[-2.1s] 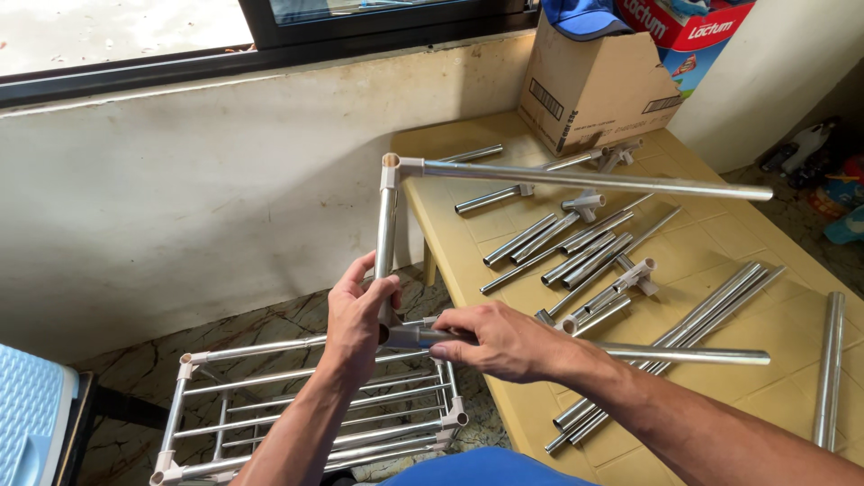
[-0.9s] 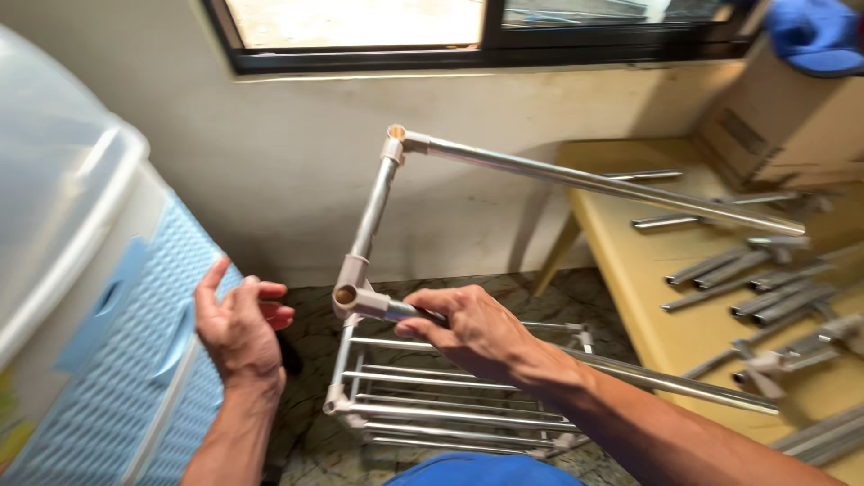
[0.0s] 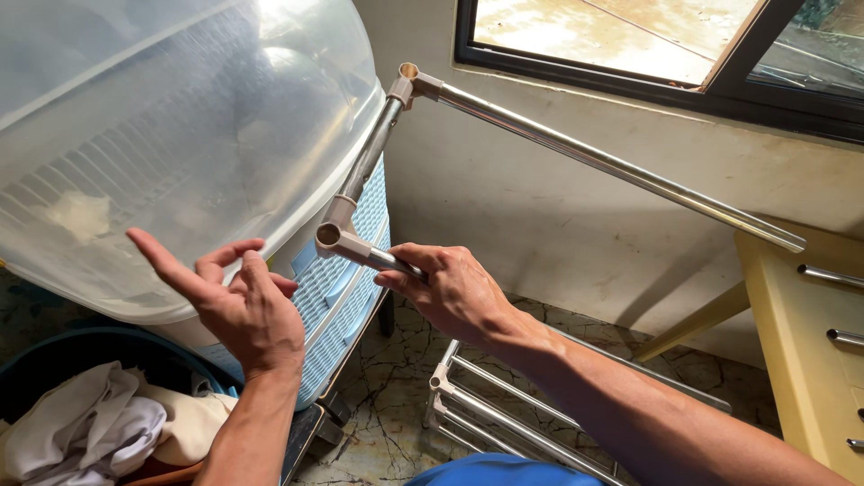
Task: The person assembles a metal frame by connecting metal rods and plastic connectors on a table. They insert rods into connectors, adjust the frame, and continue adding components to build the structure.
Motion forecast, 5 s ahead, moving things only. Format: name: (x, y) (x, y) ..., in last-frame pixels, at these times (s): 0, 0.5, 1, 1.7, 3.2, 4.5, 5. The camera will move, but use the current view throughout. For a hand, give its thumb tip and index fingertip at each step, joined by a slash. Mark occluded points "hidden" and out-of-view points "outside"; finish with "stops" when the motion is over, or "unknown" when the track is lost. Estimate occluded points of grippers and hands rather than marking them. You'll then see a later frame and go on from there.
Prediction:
U-shaped metal rod frame with corner connectors: (370, 154) (452, 167) (608, 219) (816, 306) outside outside outside
left hand: (247, 253)/(131, 235) (359, 231)/(363, 220) (601, 250)/(586, 263) (803, 339)/(781, 354) outside outside/(858, 420) outside/(837, 417)
right hand: (379, 278)/(385, 272) (450, 289)/(452, 277) (600, 329)/(601, 322) (810, 440)/(797, 441) outside outside outside

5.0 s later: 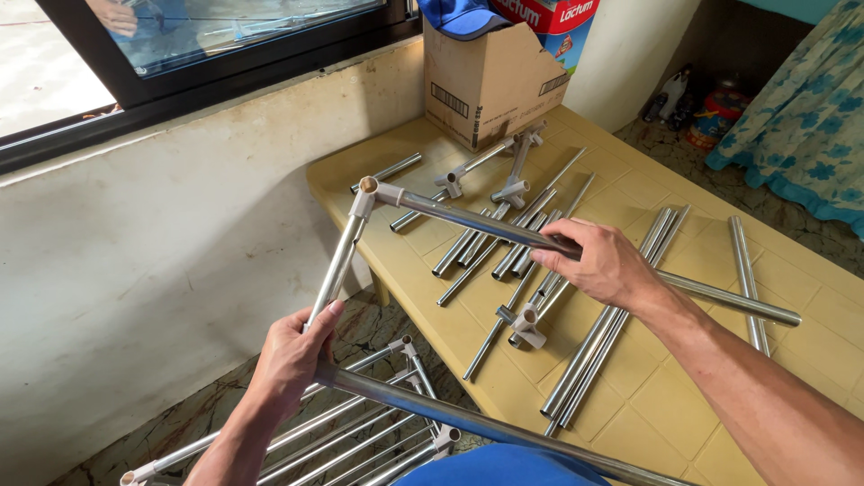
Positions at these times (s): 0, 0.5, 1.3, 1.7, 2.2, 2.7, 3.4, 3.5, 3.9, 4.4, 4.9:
U-shaped metal rod frame with corner connectors: (339, 267) (325, 339) (314, 365) (317, 377) (320, 366) (304, 333) (196, 352) (176, 356) (106, 385) (55, 399) (39, 398)
left hand: (338, 304)/(331, 339) (322, 250)/(332, 260) (331, 243)/(342, 258) (328, 257)/(340, 274) (333, 244)/(346, 262) (320, 230)/(342, 243) (215, 241)/(244, 262) (195, 247)/(226, 267) (127, 271)/(162, 291) (81, 283)/(118, 303) (60, 289)/(119, 304)
right hand: (533, 256)/(542, 244) (518, 281)/(527, 279) (511, 293)/(525, 300) (508, 303)/(514, 295) (511, 295)/(516, 281) (500, 270)/(505, 261) (402, 277)/(413, 259) (385, 280)/(399, 264) (325, 303)/(345, 285) (281, 313)/(304, 295) (256, 315)/(281, 298)

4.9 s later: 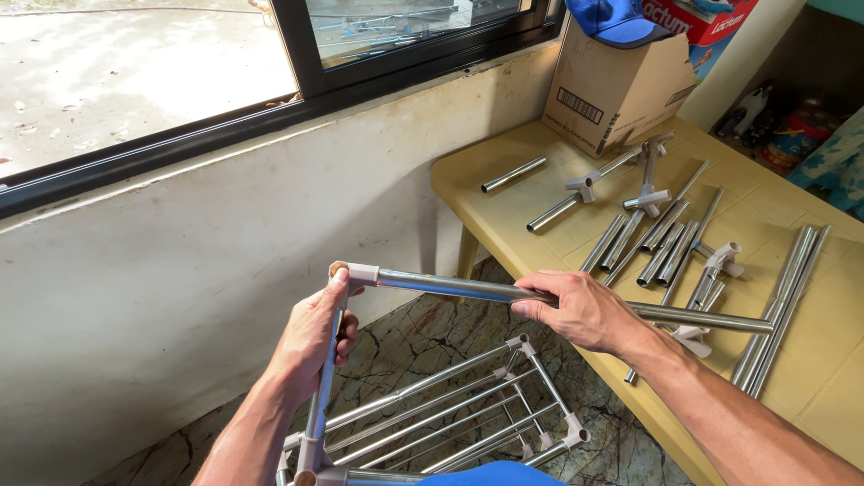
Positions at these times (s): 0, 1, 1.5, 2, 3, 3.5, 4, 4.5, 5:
U-shaped metal rod frame with corner connectors: (324, 374) (319, 365) (322, 362) (324, 370) (426, 423) (457, 406) (467, 389) (511, 319) (543, 328)
left hand: (342, 273)/(366, 290) (336, 275)/(361, 284) (346, 270)/(371, 284) (345, 272)/(363, 289) (415, 315)/(402, 303) (455, 301)/(438, 289) (478, 277)/(480, 285) (512, 301)/(521, 325) (535, 306)/(546, 337)
right hand: (515, 310)/(518, 295) (511, 311)/(516, 296) (519, 313)/(525, 297) (519, 312)/(524, 297) (586, 300)/(586, 292) (617, 297)/(616, 292) (635, 294)/(636, 293) (685, 281)/(685, 281) (787, 305)/(785, 288)

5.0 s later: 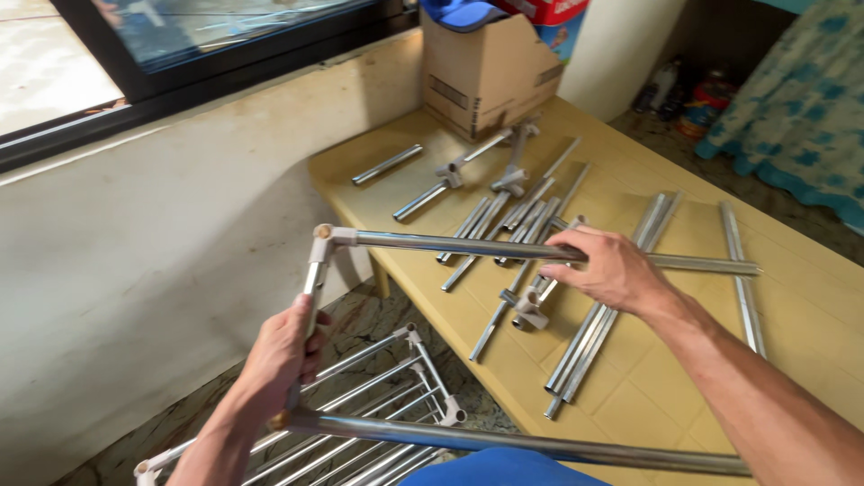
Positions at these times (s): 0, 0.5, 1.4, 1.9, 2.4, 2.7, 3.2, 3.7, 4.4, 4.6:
U-shaped metal rod frame with corner connectors: (305, 317) (387, 214) (484, 101) (488, 100) (497, 87) (489, 98) (458, 110) (447, 171) (501, 197) (562, 200)
left hand: (304, 296)/(328, 326) (347, 253)/(325, 244) (488, 283)/(489, 287) (455, 252)/(461, 265) (446, 282)/(464, 279) (441, 301)/(458, 306) (411, 317)/(424, 332) (389, 360)/(417, 374) (414, 391)/(441, 414) (458, 422)/(470, 434)
right hand: (542, 271)/(552, 255) (644, 289)/(659, 302) (665, 279)/(659, 291) (634, 298)/(628, 284) (621, 281)/(605, 277) (608, 283)/(590, 283) (577, 304)/(566, 309) (576, 370)/(562, 367) (610, 429)/(593, 420) (647, 426)/(630, 419)

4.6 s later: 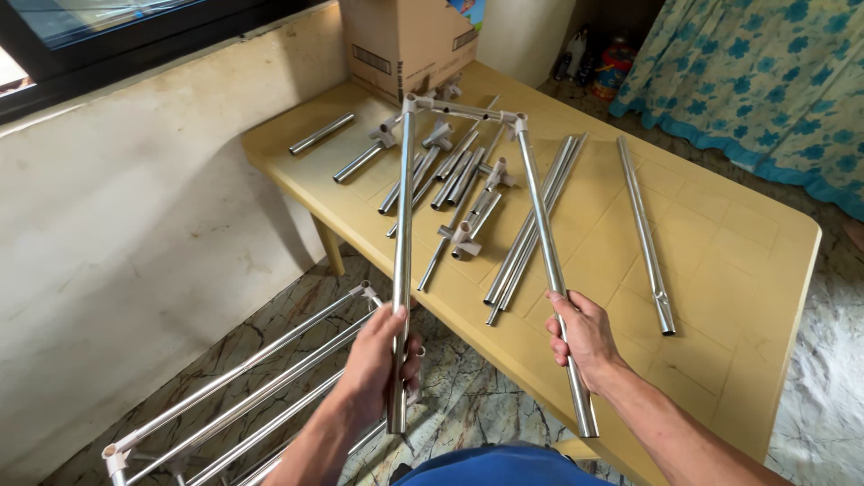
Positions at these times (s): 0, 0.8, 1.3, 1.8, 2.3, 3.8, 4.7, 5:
U-shaped metal rod frame with corner connectors: (464, 111) (474, 85) (392, 87) (349, 97) (313, 152) (232, 300) (248, 458) (198, 442)
left hand: (397, 305)/(410, 316) (479, 310)/(482, 322) (452, 312)/(451, 325) (447, 328)/(446, 340) (419, 308)/(383, 293) (509, 343)/(475, 342) (525, 374)/(493, 398) (500, 359)/(465, 381)
right hand: (555, 296)/(545, 297) (611, 263)/(602, 269) (590, 278)/(595, 294) (559, 254)/(554, 276) (572, 250)/(573, 270) (589, 267)/(577, 289) (574, 268)/(587, 298) (552, 260)/(555, 281)

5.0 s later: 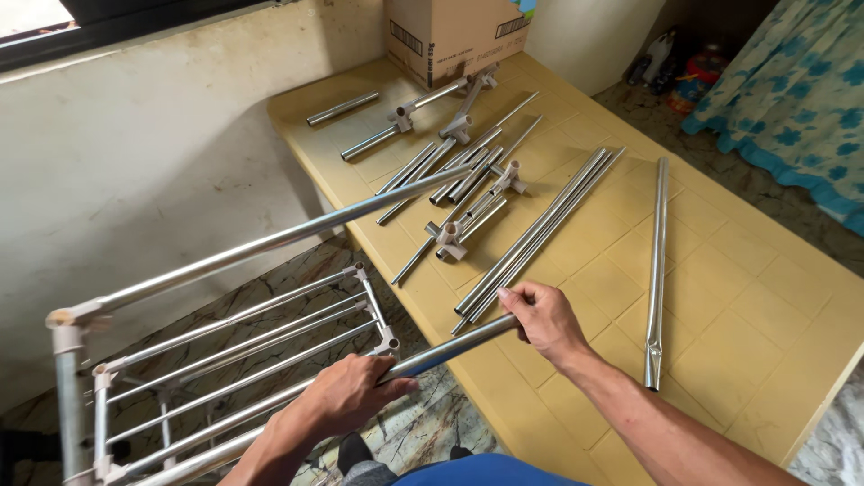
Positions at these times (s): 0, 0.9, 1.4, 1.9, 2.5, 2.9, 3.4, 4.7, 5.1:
U-shaped metal rod frame with corner connectors: (72, 405) outside outside (24, 232) (24, 238) (37, 247) (35, 223) outside (56, 229)
short crossbar with plastic connectors and metal stubs: (481, 207) (481, 207) (481, 207) (481, 207) (501, 216) (493, 215) stops
short crossbar with two plastic connectors: (433, 97) (433, 97) (433, 97) (433, 97) (433, 97) (433, 97) (433, 97) (423, 111) (459, 171)
left hand: (415, 384)/(379, 397) (313, 300)/(292, 311) (337, 265)/(316, 278) (334, 239)/(310, 256) (328, 244)/(307, 258) (335, 239)/(311, 256) (316, 202)/(296, 218) (280, 195)/(265, 210) (331, 222)/(307, 237)
right hand: (503, 289)/(505, 311) (453, 256)/(456, 265) (459, 218)/(462, 223) (454, 209)/(468, 222) (478, 236)/(499, 235) (475, 224)/(499, 220) (434, 149)/(447, 138) (423, 125)/(424, 117) (466, 186)/(449, 187)

